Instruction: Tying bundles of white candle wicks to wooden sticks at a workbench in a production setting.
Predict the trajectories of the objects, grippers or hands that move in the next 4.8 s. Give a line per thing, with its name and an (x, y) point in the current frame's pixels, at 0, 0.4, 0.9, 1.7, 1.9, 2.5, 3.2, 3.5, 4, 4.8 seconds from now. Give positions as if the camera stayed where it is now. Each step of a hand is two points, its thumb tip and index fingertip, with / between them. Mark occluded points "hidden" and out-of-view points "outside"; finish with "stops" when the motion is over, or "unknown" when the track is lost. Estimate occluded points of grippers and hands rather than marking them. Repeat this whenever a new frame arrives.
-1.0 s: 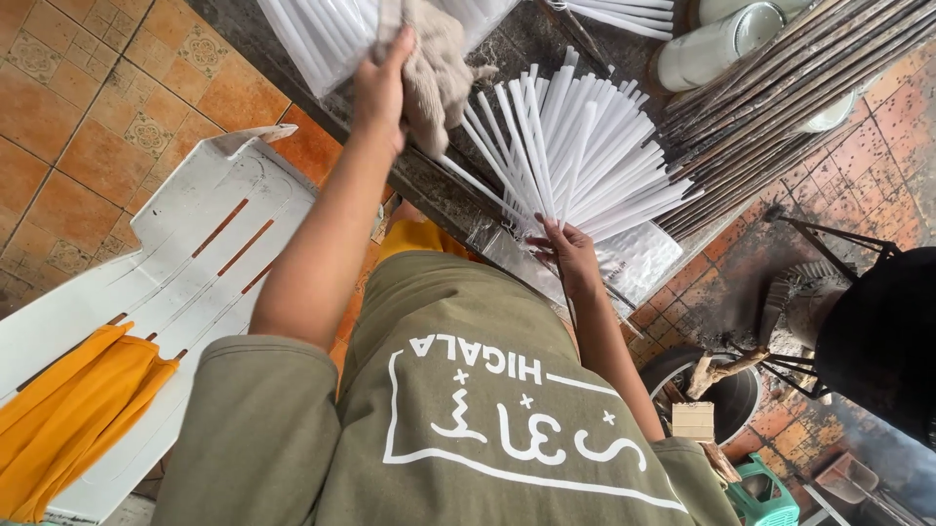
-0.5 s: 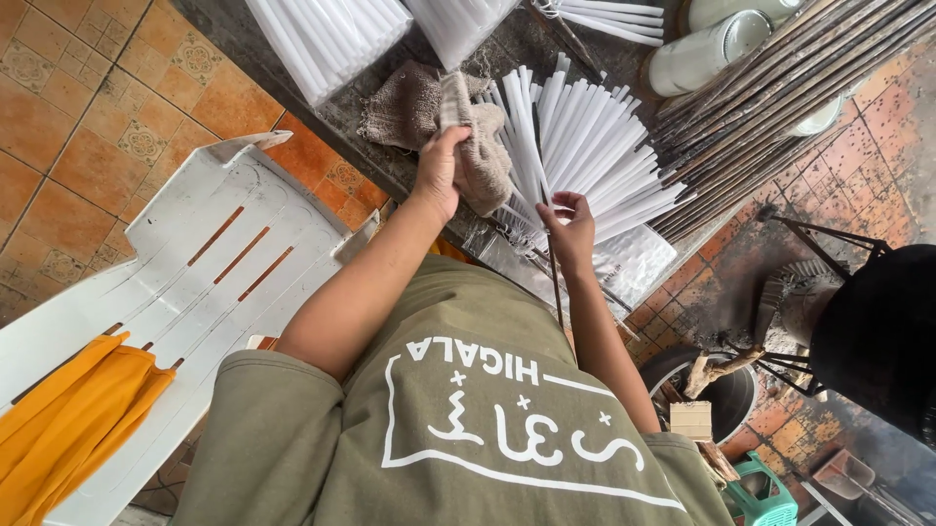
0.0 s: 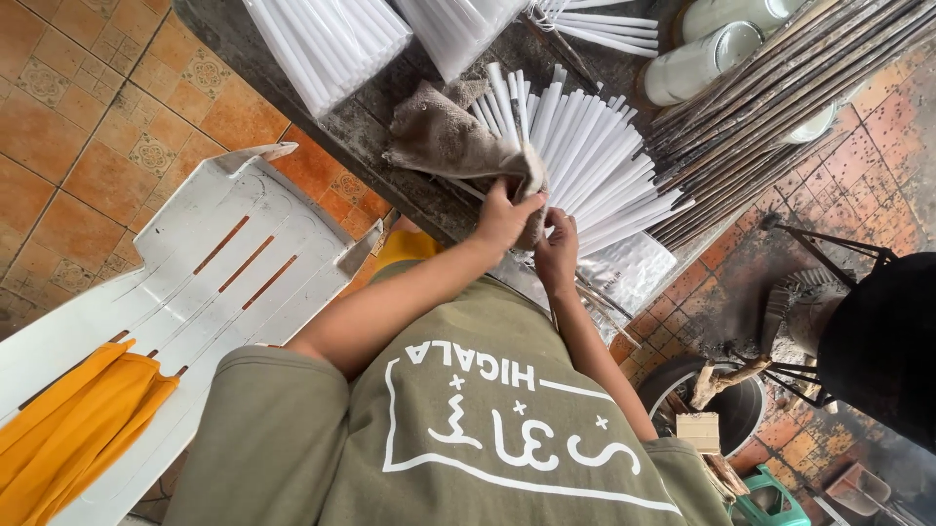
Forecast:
beige knit cloth rag: (465, 143) (470, 108) (480, 78) (544, 184) (763, 206) (554, 139) (691, 204) (659, 185) (537, 169) (627, 177)
wooden stick with tied white wick bundle: (538, 197) (536, 209) (540, 211) (717, 185) (828, 243) (919, 189) (812, 200) (801, 196) (755, 153) (731, 181)
left hand: (539, 191)/(525, 179) (510, 95)/(489, 91) (479, 54)/(464, 43) (520, 224)/(519, 192) (708, 273)/(740, 217) (528, 171)/(530, 160) (715, 271)/(705, 193) (678, 240)/(680, 215) (553, 200)/(552, 186) (670, 221)/(652, 194)
right hand: (534, 215)/(535, 216) (536, 217)/(536, 224) (532, 232)/(550, 215) (680, 225)/(687, 214) (742, 279)/(768, 242) outside (761, 207)/(762, 243) (760, 205)/(796, 273) (744, 183)/(763, 211) (695, 190)/(704, 221)

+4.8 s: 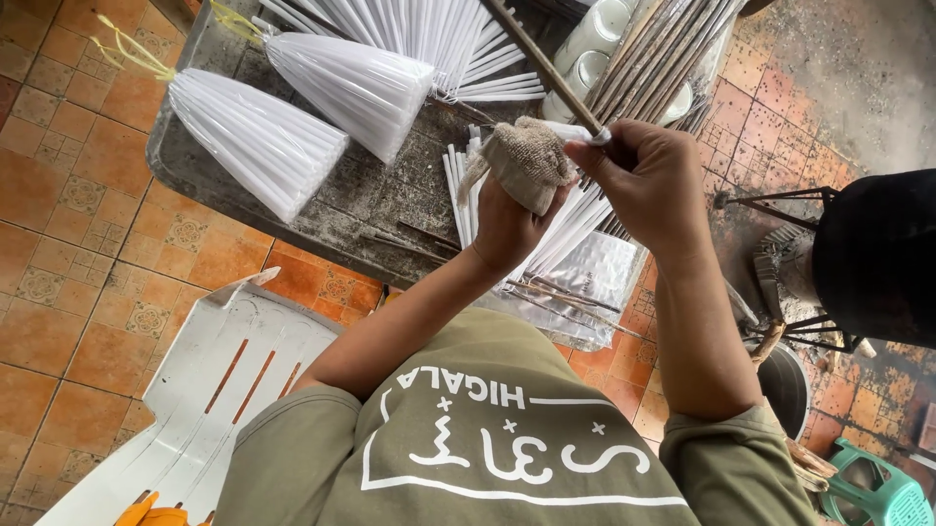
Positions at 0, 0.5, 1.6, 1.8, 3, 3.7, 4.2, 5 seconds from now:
beige knit cloth rag: (526, 161) (533, 172) (537, 166) (580, 140) (477, 198) (580, 154) (514, 182) (447, 210)
wooden stick with tied white wick bundle: (595, 134) (617, 136) (741, 123) (712, 155) (671, 153) (662, 145) (673, 142) (683, 143)
left hand: (571, 181)/(550, 167) (556, 206)/(543, 200) (563, 231)/(571, 211) (603, 195)/(594, 183) (486, 211)/(484, 211) (586, 199)/(588, 199) (528, 222)/(535, 192) (433, 218)/(434, 221)
right hand: (571, 148)/(590, 168) (601, 147)/(613, 159) (713, 129)/(726, 112) (688, 166)/(702, 148) (644, 158)/(677, 156) (632, 164)/(653, 151) (647, 161)/(681, 134) (664, 152)/(699, 132)

